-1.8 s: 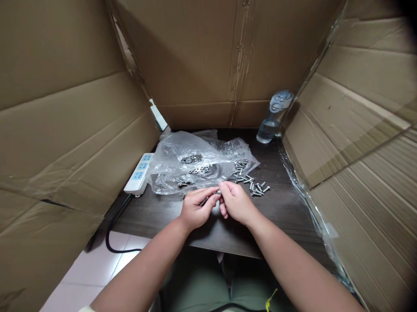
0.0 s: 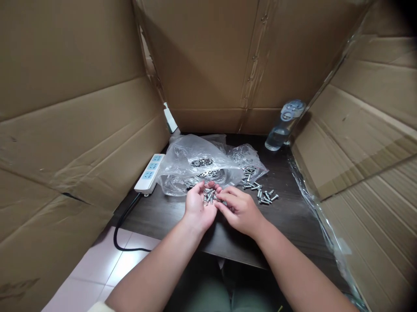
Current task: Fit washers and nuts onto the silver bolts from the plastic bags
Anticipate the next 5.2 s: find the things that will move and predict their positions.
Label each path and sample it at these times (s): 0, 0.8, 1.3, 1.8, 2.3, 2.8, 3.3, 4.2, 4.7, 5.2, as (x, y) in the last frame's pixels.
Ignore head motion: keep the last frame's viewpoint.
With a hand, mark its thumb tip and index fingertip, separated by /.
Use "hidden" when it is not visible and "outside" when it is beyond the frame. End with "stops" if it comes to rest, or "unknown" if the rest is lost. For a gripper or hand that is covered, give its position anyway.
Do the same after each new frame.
silver bolt: hidden (209, 199) (196, 192) (197, 192) (201, 193) (198, 192) (198, 193) (203, 194) (200, 193) (199, 195)
small metal washer: hidden hidden hidden (205, 174) (203, 187) (199, 191) (199, 192) stops
right hand: (220, 206)/(213, 200) (217, 195)/(210, 194) (206, 183)/(204, 180) (205, 179)/(201, 179) (209, 190)/(199, 186) (208, 198)/(197, 196) (204, 189)/(197, 184) (201, 198)/(197, 192) (205, 193)/(200, 186) unknown

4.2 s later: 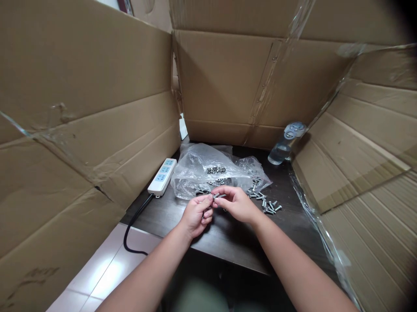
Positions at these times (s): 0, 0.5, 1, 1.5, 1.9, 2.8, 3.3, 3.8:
silver bolt: (216, 197) (213, 197) (213, 197) (211, 199) (222, 199) (223, 201) stops
small metal washer: (214, 197) (212, 197) (212, 197) (216, 199) (218, 199) (219, 201) stops
small silver nut: hidden hidden hidden (220, 180) (226, 199) (226, 201) stops
left hand: (213, 197)/(214, 202) (211, 197)/(212, 199) (212, 198)/(215, 196) (210, 196)/(212, 197) (217, 198)/(219, 200) (220, 204)/(220, 199) stops

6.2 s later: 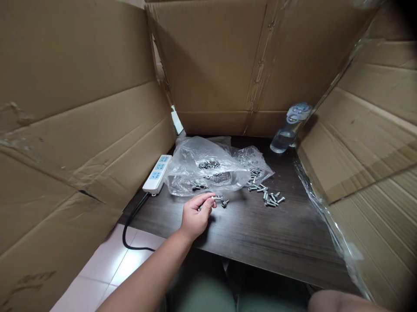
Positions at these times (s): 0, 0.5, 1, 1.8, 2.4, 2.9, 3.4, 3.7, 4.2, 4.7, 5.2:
silver bolt: (219, 199) (222, 201) (224, 206) (225, 207) (228, 208) (230, 207) (233, 210) (231, 210) stops
small silver nut: (222, 199) (226, 201) (228, 207) (227, 207) (232, 208) (234, 209) (237, 212) (233, 210) (232, 210) stops
left hand: (212, 199)/(215, 196) (216, 203)/(220, 199) (219, 205)/(224, 202) (221, 205)/(224, 202) (225, 206)/(227, 204) (225, 205)/(228, 204) (229, 209)/(231, 208) stops

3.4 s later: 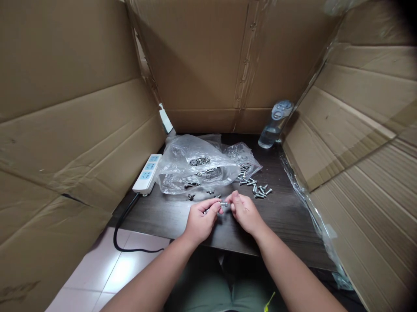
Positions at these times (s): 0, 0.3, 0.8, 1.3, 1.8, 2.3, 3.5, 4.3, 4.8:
small silver nut: (229, 205) (225, 205) stops
right hand: (231, 194)/(224, 206) (221, 206)/(220, 209) (220, 205)/(220, 210) (221, 203)/(220, 212) (221, 202)/(220, 213) (222, 201)/(220, 213) (222, 207)/(219, 202) (221, 203)/(221, 210) (224, 200)/(225, 211)

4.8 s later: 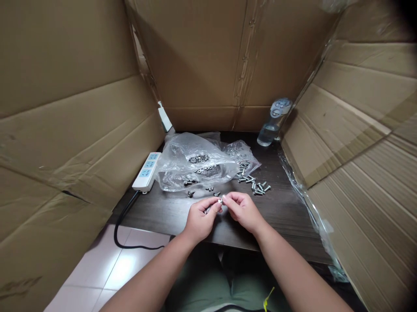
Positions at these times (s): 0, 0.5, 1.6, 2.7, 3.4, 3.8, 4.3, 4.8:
right hand: (223, 197)/(224, 207) (222, 203)/(221, 201) (220, 206)/(220, 199) (220, 205)/(220, 200) (220, 202)/(220, 203) (223, 196)/(227, 210) (221, 203)/(221, 203) (221, 204)/(221, 201)

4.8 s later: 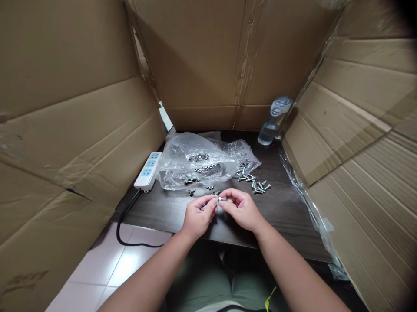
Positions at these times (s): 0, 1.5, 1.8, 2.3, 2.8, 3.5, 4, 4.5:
small silver nut: (219, 199) (219, 200) (219, 199) (221, 202) (225, 206) (226, 206) (224, 206) (222, 202)
left hand: (217, 199)/(219, 198) (219, 202)/(222, 200) (218, 201)/(220, 199) (219, 205)/(224, 201) (221, 213)/(230, 203) (221, 214)/(230, 205) (221, 212)/(229, 205) (219, 206)/(225, 200)
right hand: (220, 202)/(220, 199) (220, 199)/(222, 207) (220, 200)/(221, 200) (221, 198)/(222, 210) (222, 198)/(229, 211) (222, 199)/(230, 211) (221, 196)/(227, 211) (225, 196)/(225, 207)

